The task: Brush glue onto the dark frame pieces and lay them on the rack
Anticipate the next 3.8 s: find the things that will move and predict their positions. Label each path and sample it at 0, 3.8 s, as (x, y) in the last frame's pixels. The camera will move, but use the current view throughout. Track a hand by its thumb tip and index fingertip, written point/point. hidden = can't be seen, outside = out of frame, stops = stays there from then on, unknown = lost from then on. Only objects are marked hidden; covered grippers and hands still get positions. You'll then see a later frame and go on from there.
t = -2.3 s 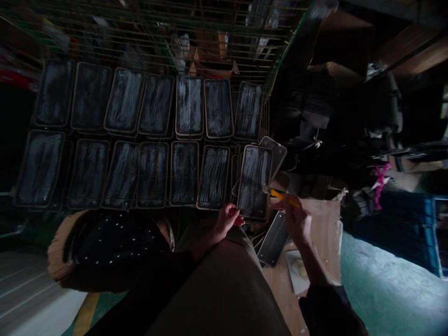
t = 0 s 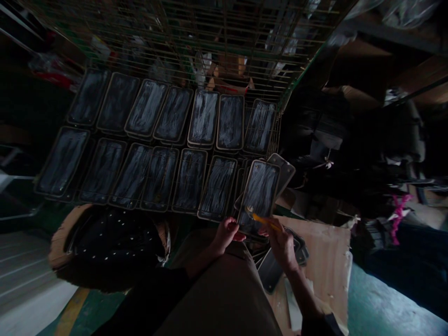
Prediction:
yellow-handled glue brush: (261, 219) outside
left hand: (243, 223)/(237, 223) (226, 240)/(220, 235)
right hand: (268, 226)/(263, 221) outside

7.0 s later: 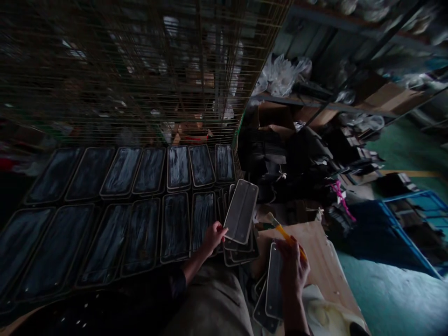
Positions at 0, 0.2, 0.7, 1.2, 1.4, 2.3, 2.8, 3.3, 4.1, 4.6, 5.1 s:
yellow-handled glue brush: (281, 230) (271, 219) (274, 208) (270, 212) (269, 212) (267, 211) (267, 212) (276, 215) (294, 221) (275, 210) (276, 201)
left hand: (228, 229)/(222, 232) (225, 234)/(217, 238) (240, 198)/(241, 196) (252, 188)/(251, 190) (252, 187)/(251, 189) (248, 175)/(247, 178) (247, 177)/(245, 180) (255, 172)/(252, 173) (265, 166)/(259, 170) (224, 237)/(218, 235) (223, 234)/(218, 238)
right hand: (297, 246)/(293, 239) (280, 227)/(279, 222) (276, 221)/(274, 214) (266, 223)/(262, 214) (263, 220)/(260, 213) (258, 221)/(258, 212) (260, 220)/(259, 213) (268, 224)/(268, 217) (290, 234)/(289, 224) (283, 214)/(279, 213) (287, 202)/(285, 213)

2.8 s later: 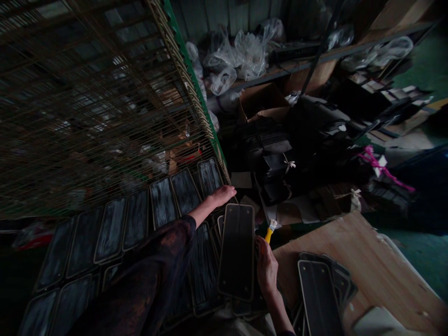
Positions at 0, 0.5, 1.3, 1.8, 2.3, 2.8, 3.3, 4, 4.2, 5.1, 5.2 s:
yellow-handled glue brush: (269, 234) (280, 240) (304, 252) (263, 251) (264, 235) (240, 236) (234, 241) (235, 297) (229, 303) (217, 317) (219, 297)
dark rectangular frame piece: (237, 251) (237, 252) (237, 252) (236, 250) (229, 254) (232, 257) (231, 256) (230, 255) stops
left hand: (233, 194)/(232, 199) (239, 187)/(237, 188) (244, 180)/(238, 186) (219, 288)/(212, 287) (208, 296)/(207, 299) (211, 298)/(210, 299) (211, 298)/(209, 302) stops
right hand: (262, 250)/(259, 238) (271, 258)/(270, 244) (301, 279)/(298, 258) (274, 260)/(272, 252) (275, 238)/(281, 250) (241, 243)/(244, 234) (234, 247)/(237, 240) (236, 307)/(236, 296) (232, 311)/(232, 302) (223, 323)/(222, 318) (222, 296)/(223, 292)

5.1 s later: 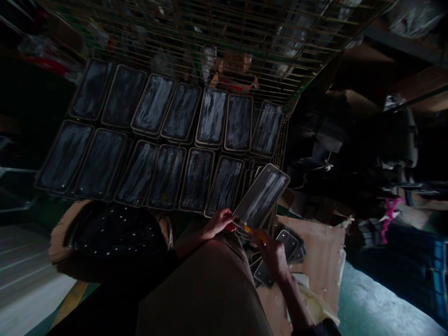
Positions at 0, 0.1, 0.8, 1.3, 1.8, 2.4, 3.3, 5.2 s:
yellow-handled glue brush: (250, 231) (255, 221) (255, 207) (268, 211) (263, 218) (293, 189) (282, 236) hidden
dark rectangular frame piece: (261, 199) (262, 198) (261, 199) (261, 200) (261, 201) (261, 202) (262, 201) (131, 175)
left hand: (238, 217)/(233, 218) (238, 217)/(233, 218) (237, 217)/(232, 218) (237, 219)/(233, 218) (239, 220)/(235, 219) (241, 221)/(236, 220) (242, 223)/(237, 222) (88, 201)/(85, 205)
right hand: (257, 236)/(252, 233) (262, 222)/(258, 220) (255, 215)/(253, 210) (274, 219)/(271, 214) (269, 222)/(265, 217) (294, 195)/(291, 190) (286, 252)/(282, 244) unknown

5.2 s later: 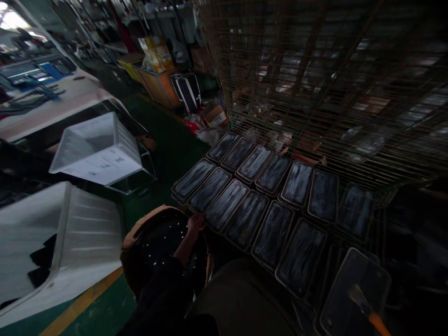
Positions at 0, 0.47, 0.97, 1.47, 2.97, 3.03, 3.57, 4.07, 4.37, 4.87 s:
yellow-handled glue brush: hidden outside (412, 309) hidden (398, 281) (388, 283) (395, 295) outside outside outside
dark rectangular frame piece: (354, 297) (354, 297) (360, 304) (364, 306) (360, 304) (361, 304) (364, 305) stops
left hand: (207, 215)/(203, 217) (261, 268)/(256, 267) (342, 328)/(327, 324) (344, 327)/(330, 322) (341, 326)/(329, 323) (340, 326)/(329, 323) (342, 326)/(331, 323) (334, 322)/(332, 327) (338, 325)/(331, 324) (341, 325)/(329, 322)

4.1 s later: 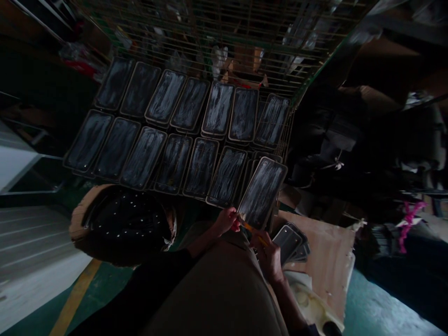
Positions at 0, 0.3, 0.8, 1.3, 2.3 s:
yellow-handled glue brush: (250, 229) (274, 226) (272, 230) (280, 175) (271, 192)
right hand: (258, 238)/(254, 232) (281, 235)/(278, 229) (278, 238)/(274, 231) (282, 183)/(278, 179) (275, 200)/(272, 196)

